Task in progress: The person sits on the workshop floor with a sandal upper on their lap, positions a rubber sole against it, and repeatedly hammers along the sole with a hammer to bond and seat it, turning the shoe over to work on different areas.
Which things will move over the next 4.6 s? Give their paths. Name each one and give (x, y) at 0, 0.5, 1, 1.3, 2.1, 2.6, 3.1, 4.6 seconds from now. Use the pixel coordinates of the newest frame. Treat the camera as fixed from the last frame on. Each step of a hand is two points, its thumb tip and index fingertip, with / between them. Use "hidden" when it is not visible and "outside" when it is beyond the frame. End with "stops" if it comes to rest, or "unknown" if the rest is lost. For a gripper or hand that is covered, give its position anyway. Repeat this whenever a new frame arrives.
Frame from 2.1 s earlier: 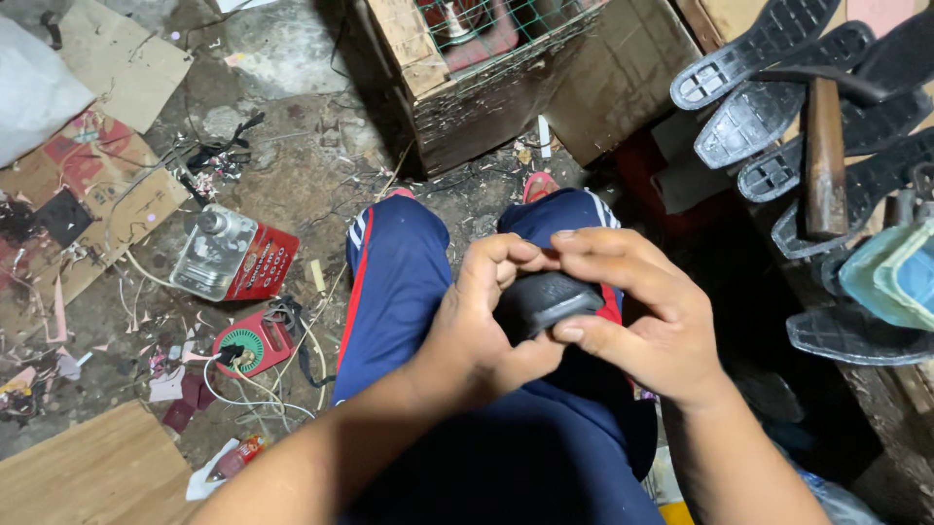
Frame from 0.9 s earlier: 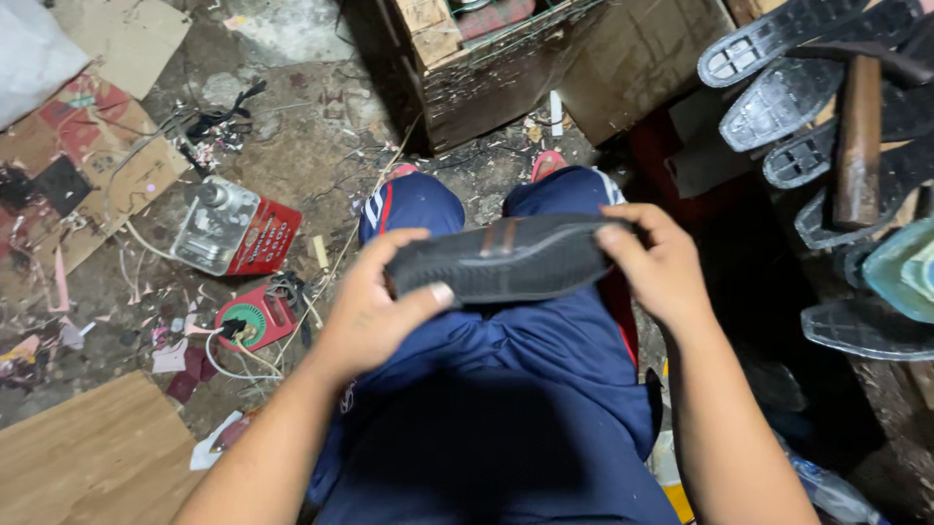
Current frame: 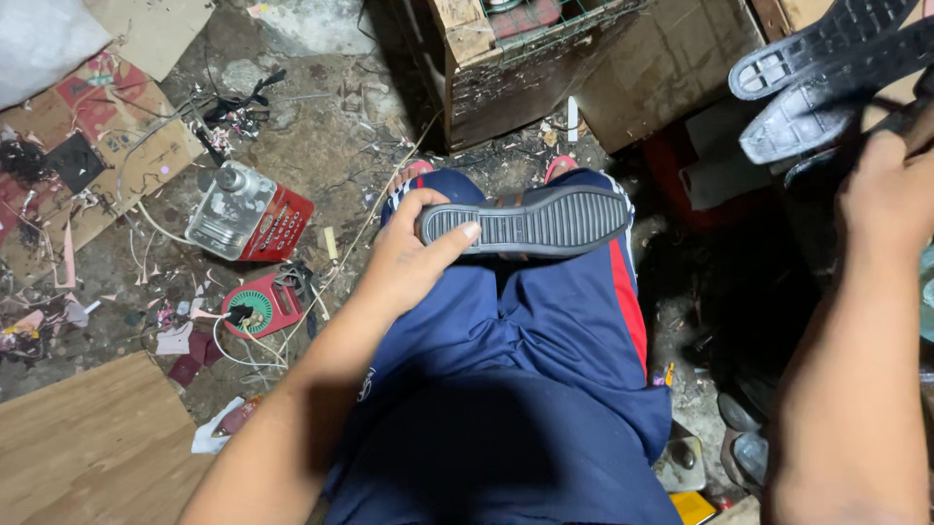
black shoe with brown-edged strap: (525, 225) (526, 229) (532, 228) (531, 233) (521, 289) (515, 295) stops
cobbler's hammer with wooden handle: (908, 124) (740, 279) (822, 346) (814, 261) (624, 281) (575, 244) (590, 278) (595, 250)
left hand: (472, 226)/(449, 202) (470, 229)/(457, 207) (477, 226)/(464, 207) (476, 229)/(464, 210) (500, 192)/(475, 206) (501, 204)/(475, 217) (474, 190)/(468, 213) (477, 195)/(482, 212)
right hand: (871, 124)/(886, 110) (658, 336)/(657, 282) (588, 314)/(614, 286) (672, 314)/(677, 292) (602, 285)/(604, 291) (557, 285)/(570, 280) (558, 302)/(569, 298) (595, 271)/(604, 277)

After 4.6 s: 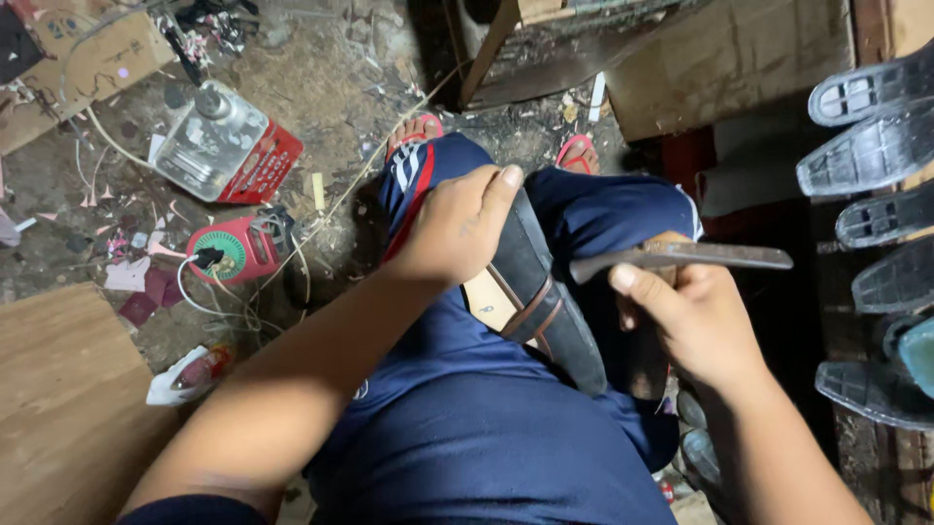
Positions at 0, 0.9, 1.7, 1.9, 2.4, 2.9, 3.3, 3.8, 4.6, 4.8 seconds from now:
black shoe with brown-edged strap: (528, 284) (539, 279) (532, 279) (524, 271) (545, 299) (546, 318) (546, 321) (502, 265) (466, 185) (467, 166)
cobbler's hammer with wooden handle: (657, 274) (652, 223) (663, 277) (644, 279) (660, 234) (662, 256) (726, 341) (679, 322) (589, 292) (586, 299)
left hand: (510, 176)/(508, 194) (539, 172)/(514, 200) (531, 161)/(510, 196) (521, 152)/(500, 179) (496, 186)/(500, 214) (548, 330)/(532, 254) (549, 353)/(554, 270) (533, 359)/(538, 307) (476, 245)/(456, 203) (475, 236)/(432, 200)
right hand: (622, 279)/(628, 285) (585, 246)/(616, 247) (585, 292)/(617, 293) (582, 305)/(606, 305) (576, 231)/(610, 239) (598, 282)/(620, 280) (627, 342)/(667, 340) (593, 334)/(625, 336) (539, 298)/(557, 302) (525, 292)/(553, 302)

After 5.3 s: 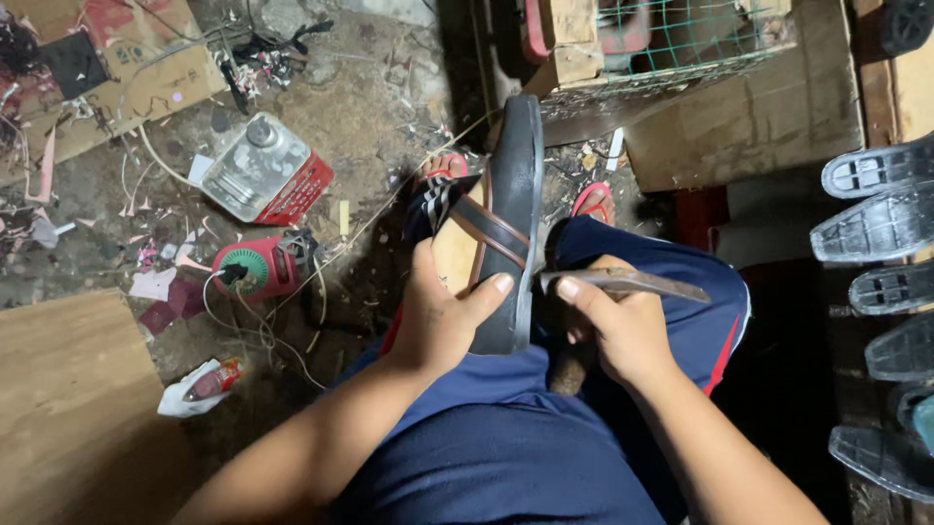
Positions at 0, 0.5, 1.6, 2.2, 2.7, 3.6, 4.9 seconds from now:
black shoe with brown-edged strap: (501, 223) (508, 215) (507, 309) (509, 303) (503, 310) (504, 316) (517, 327)
cobbler's hammer with wooden handle: (610, 295) (619, 254) (603, 308) (599, 315) (600, 281) (617, 282) (652, 305)
left hand: (502, 276)/(465, 235) (505, 272)/(479, 229) (482, 182)/(520, 223) (498, 168)/(493, 181) (510, 179)/(535, 223) (523, 183)/(540, 204) (585, 270)/(555, 224)
right hand: (563, 292)/(578, 300) (546, 276)/(573, 281) (535, 341)/(569, 329) (534, 315)/(575, 318) (542, 289)/(572, 292) (549, 294)/(590, 298) (587, 306)/(614, 312)

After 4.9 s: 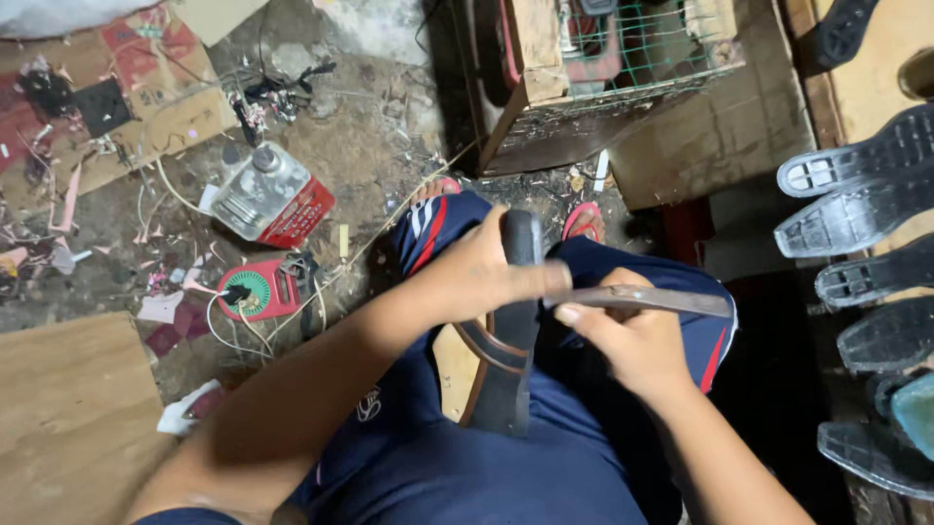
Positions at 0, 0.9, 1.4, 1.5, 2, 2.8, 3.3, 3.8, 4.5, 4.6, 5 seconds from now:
black shoe with brown-edged strap: (499, 328) (548, 328) (555, 347) (552, 350) (542, 374) (547, 344) (536, 338) (543, 347) (537, 344) (534, 345) (528, 359)
cobbler's hammer with wooden handle: (630, 306) (692, 416) (713, 414) (719, 419) (689, 409) (703, 430) (683, 380) (671, 371) (630, 322) (616, 305) (607, 321)
left hand: (558, 269)/(535, 231) (541, 382)/(563, 280) (546, 412)/(582, 304) (541, 411)/(578, 308) (575, 459)/(557, 299) (556, 395)/(569, 330) (554, 400)/(573, 332) (553, 404)/(576, 328) (544, 404)/(571, 303) (541, 405)/(565, 294) (471, 388)/(500, 313)
right hand: (569, 309)/(595, 315) (605, 395)/(643, 404) (631, 392)/(680, 406) (615, 401)/(674, 412) (622, 420)/(657, 419) (656, 414)/(667, 404) (624, 396)/(658, 396) (604, 391)/(642, 387) (570, 367)/(600, 347) (559, 357)/(590, 337) (567, 360)/(586, 343)

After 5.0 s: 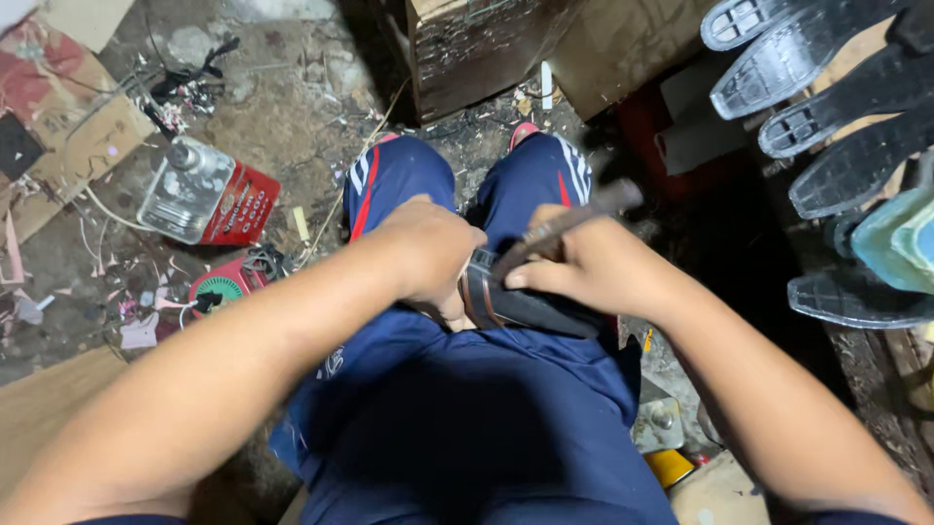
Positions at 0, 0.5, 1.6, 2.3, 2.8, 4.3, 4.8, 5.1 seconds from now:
black shoe with brown-edged strap: (496, 292) (486, 198) (495, 200) (489, 204) (491, 212) (509, 194) (501, 199) (509, 200)
cobbler's hammer with wooden handle: (562, 233) (605, 244) (921, 341) (743, 248) (677, 248) (565, 245) (875, 279) (660, 222)
left hand: (444, 333)/(460, 254) (454, 232)/(477, 170) (507, 202)/(553, 156) (498, 211)/(544, 163) (507, 230)/(543, 159) (452, 183)/(433, 169) (442, 192)/(424, 173) (456, 219)/(444, 168)
right hand: (530, 282)/(547, 261) (593, 308)/(601, 286) (734, 354)/(705, 334) (665, 308)/(671, 303) (644, 294)/(663, 276) (577, 311)/(599, 290) (668, 305)/(671, 298) (641, 299)/(653, 294)

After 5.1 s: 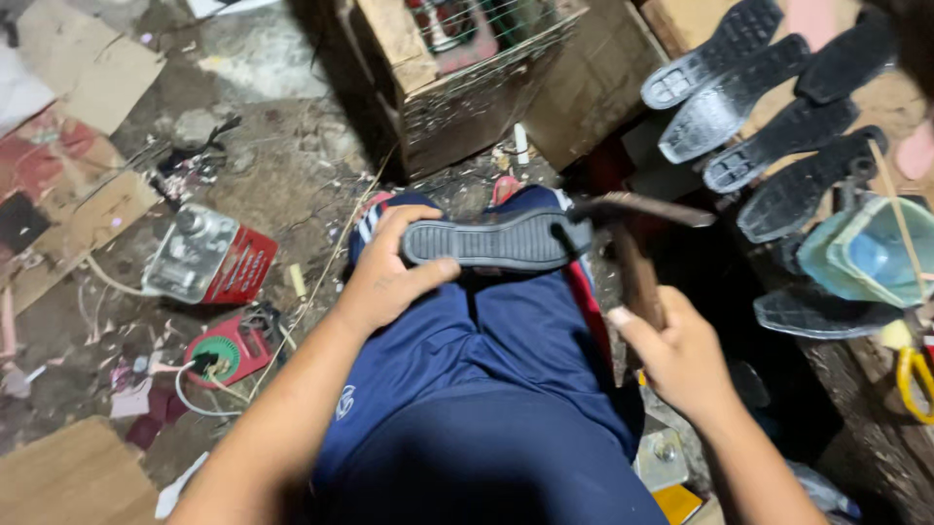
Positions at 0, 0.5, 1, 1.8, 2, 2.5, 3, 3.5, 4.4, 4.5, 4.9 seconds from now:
black shoe with brown-edged strap: (496, 242) (507, 243) (509, 239) (451, 307) (449, 303) (442, 302) (435, 301) (445, 307) (447, 306) stops
cobbler's hammer with wooden handle: (635, 255) (676, 274) (550, 298) (548, 250) (533, 239) (530, 243) (521, 245) (546, 266) (544, 258) (538, 252) (532, 244)
left hand: (449, 262)/(435, 217) (457, 282)/(445, 225) (461, 281)/(449, 222) (438, 221)/(436, 232) (441, 220)/(442, 235) (440, 216)/(438, 235) (432, 214)/(425, 230) (439, 216)/(434, 231) (444, 217)/(440, 232) (443, 217)/(440, 233) (449, 209)/(442, 225)
right hand: (626, 328)/(638, 323) (581, 341)/(594, 310) (527, 325)/(531, 317) (515, 273)/(525, 267) (494, 262)/(517, 264) (482, 265)/(507, 260) (470, 270)/(494, 250) (511, 282)/(527, 288) (515, 271)/(527, 265) (500, 273)/(518, 264) (496, 254)/(512, 254)

